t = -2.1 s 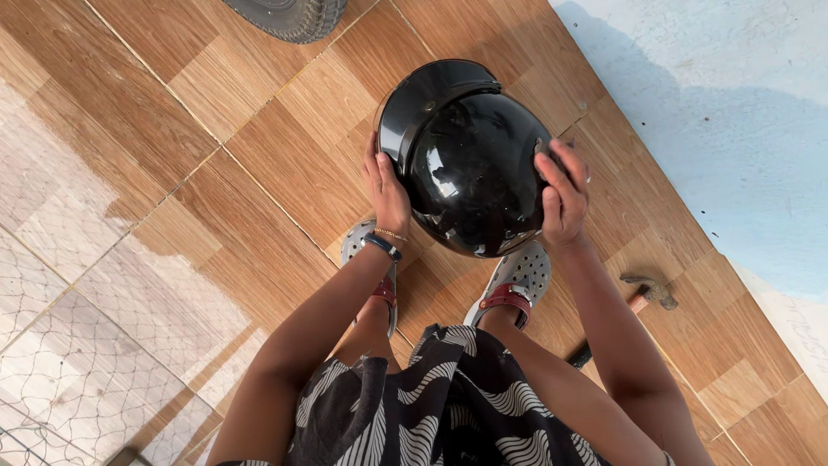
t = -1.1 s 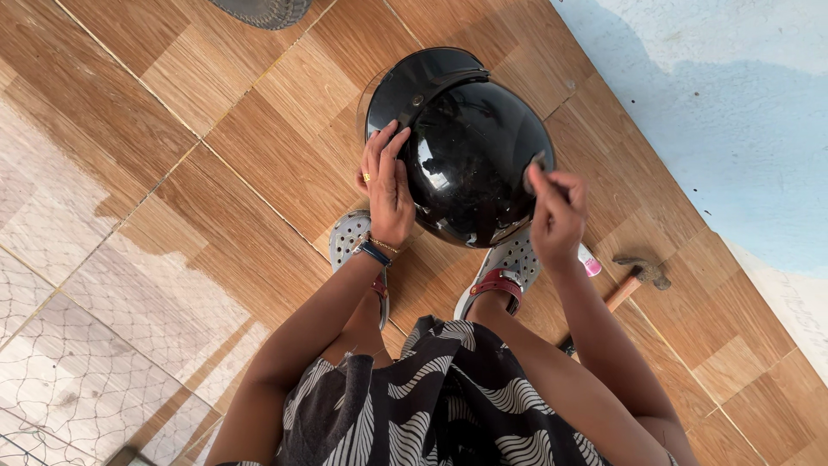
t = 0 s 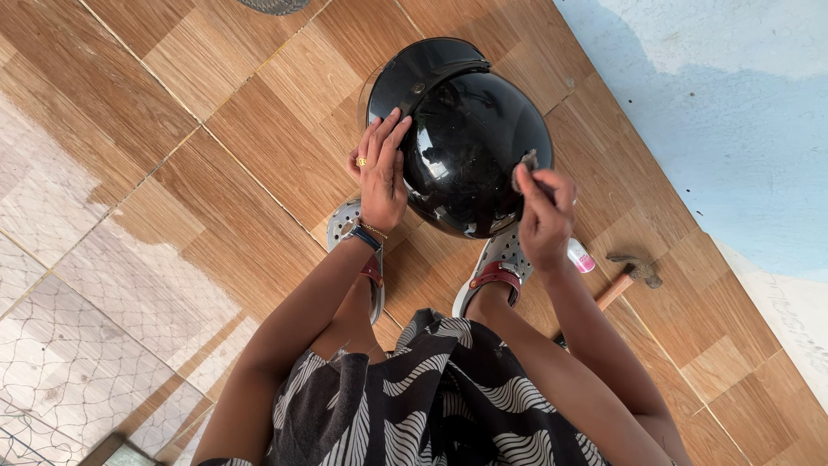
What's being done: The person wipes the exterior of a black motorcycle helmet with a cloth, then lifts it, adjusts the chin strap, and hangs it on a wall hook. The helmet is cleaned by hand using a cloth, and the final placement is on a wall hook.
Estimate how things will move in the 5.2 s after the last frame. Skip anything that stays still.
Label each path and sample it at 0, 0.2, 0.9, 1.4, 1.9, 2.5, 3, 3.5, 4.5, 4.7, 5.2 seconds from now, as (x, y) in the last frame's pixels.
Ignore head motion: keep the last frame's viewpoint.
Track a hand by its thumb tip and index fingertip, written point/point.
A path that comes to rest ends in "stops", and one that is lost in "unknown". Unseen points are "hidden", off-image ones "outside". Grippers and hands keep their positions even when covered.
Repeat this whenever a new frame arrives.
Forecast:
small gray cloth: (527, 163) (488, 196) (526, 160) (520, 161) (521, 167) (480, 193) (466, 199) (468, 208) (498, 190) (525, 167) (478, 200)
right hand: (524, 190)/(513, 172) (496, 210)/(479, 203) (531, 188)/(515, 169) (526, 190)/(510, 171) (523, 194)/(510, 177) (491, 214)/(471, 200) (480, 216)/(463, 205) (482, 220)/(464, 215) (514, 212)/(493, 198) (526, 201)/(514, 182) (495, 216)/(474, 209)

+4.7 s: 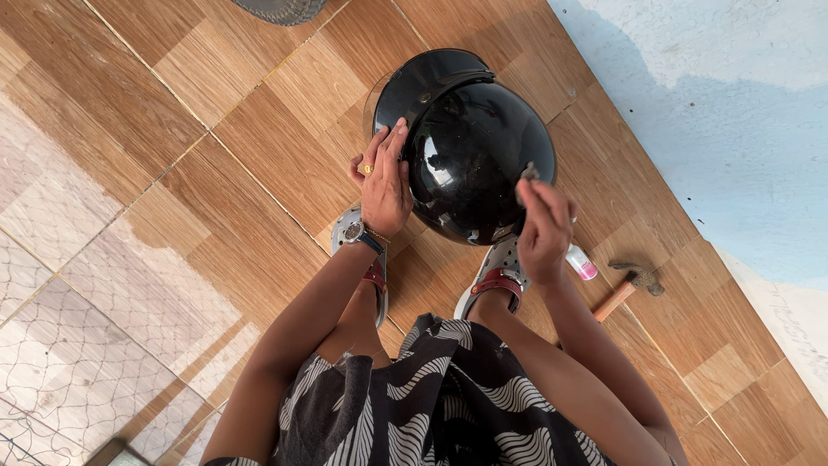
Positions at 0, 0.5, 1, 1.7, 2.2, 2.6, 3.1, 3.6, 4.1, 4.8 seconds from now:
small gray cloth: (528, 175) (480, 206) (463, 206) (491, 177) (483, 174) (474, 191) (505, 179) (522, 160) (524, 159) (494, 188)
right hand: (527, 208)/(517, 189) (496, 223)/(475, 215) (481, 219)/(463, 211) (497, 202)/(483, 192) (493, 199)/(476, 189) (492, 209)/(470, 202) (512, 202)/(497, 191) (531, 192)/(515, 175) (531, 193)/(514, 176) (512, 208)/(490, 196)

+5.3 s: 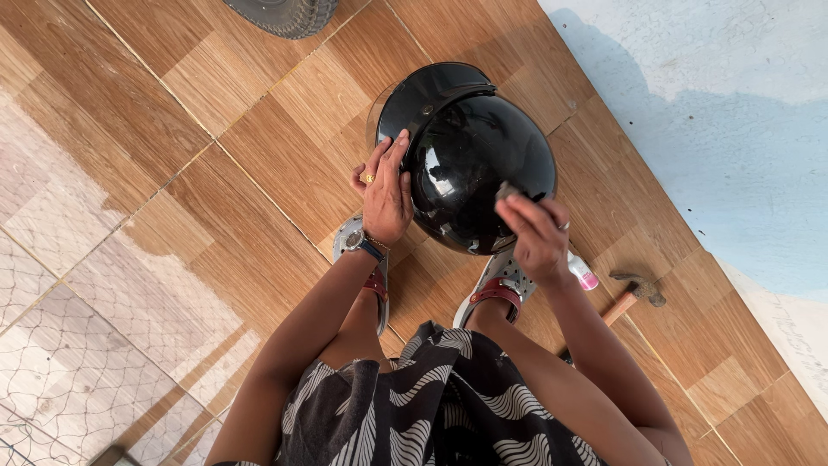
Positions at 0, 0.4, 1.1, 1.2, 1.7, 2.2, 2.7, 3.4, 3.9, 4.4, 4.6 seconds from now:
small gray cloth: (505, 192) (493, 200) (533, 168) (520, 180) (516, 184) (509, 187) (509, 185) (527, 178) (511, 179) (520, 164) (535, 151)
right hand: (521, 212)/(502, 200) (510, 219)/(489, 209) (540, 204)/(526, 184) (532, 216)/(511, 197) (522, 218)/(507, 202) (522, 214)/(505, 201) (524, 214)/(505, 200) (539, 207)/(519, 191) (537, 204)/(512, 190) (543, 193)/(519, 177) (551, 190)/(528, 168)

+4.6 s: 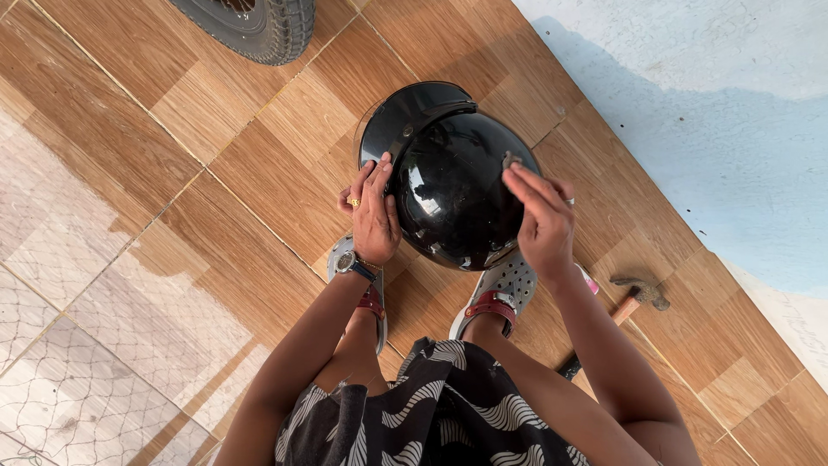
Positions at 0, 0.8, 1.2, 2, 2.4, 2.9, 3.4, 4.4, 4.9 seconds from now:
small gray cloth: (511, 162) (502, 173) (503, 172) (513, 144) (517, 140) (516, 138) (510, 126) (502, 122) (488, 118)
right hand: (531, 198)/(505, 179) (524, 204)/(495, 194) (523, 202)/(497, 192) (534, 176)/(513, 155) (537, 171)/(517, 146) (538, 164)/(516, 142) (536, 149)/(511, 130) (533, 144)/(507, 125) (521, 136)/(492, 121)

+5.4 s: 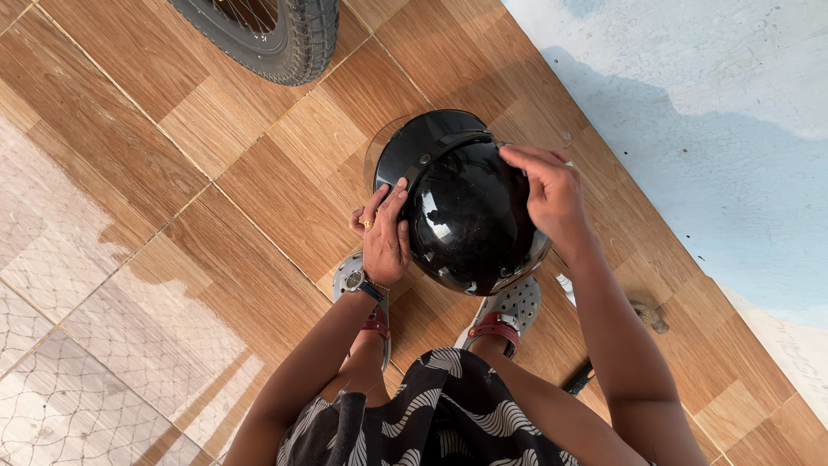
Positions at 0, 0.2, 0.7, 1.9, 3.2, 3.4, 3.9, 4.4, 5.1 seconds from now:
small gray cloth: (499, 146) (499, 163) (496, 148) (475, 142) (470, 143) (463, 144) (469, 141) (484, 143) (505, 161)
right hand: (532, 171)/(502, 155) (530, 185)/(500, 175) (529, 164)/(500, 153) (478, 136)/(477, 132) (469, 141)/(476, 135) (464, 143)/(471, 138) (468, 137)/(473, 134) (490, 141)/(486, 134) (518, 166)/(505, 160)

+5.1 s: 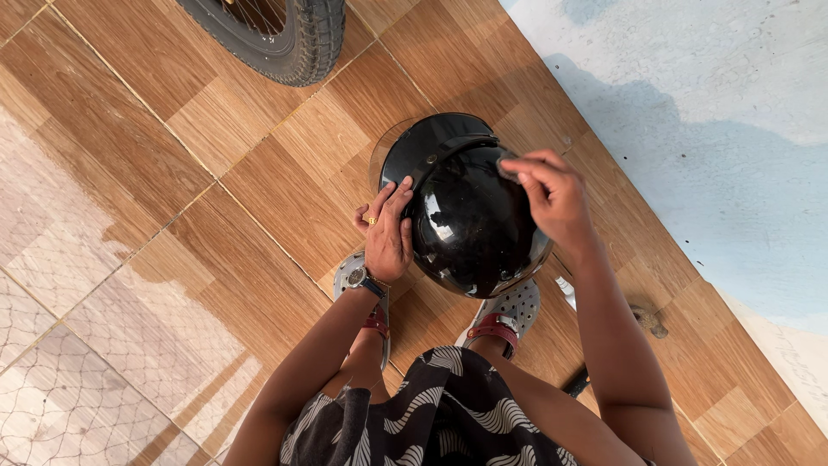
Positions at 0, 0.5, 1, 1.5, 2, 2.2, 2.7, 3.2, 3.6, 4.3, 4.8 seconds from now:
small gray cloth: (506, 166) (501, 154) (464, 147) (478, 143) (498, 159) (492, 152) (496, 167) (500, 185) (506, 191) (520, 195) (507, 198)
right hand: (519, 170)/(506, 165) (515, 157)/(497, 154) (469, 142)/(470, 140) (484, 143)/(478, 139) (507, 160)/(493, 158) (507, 161)/(488, 156) (511, 180)/(492, 173) (514, 202)/(497, 195) (520, 213)/(503, 201) (527, 215)/(513, 201) (518, 217)/(498, 206)

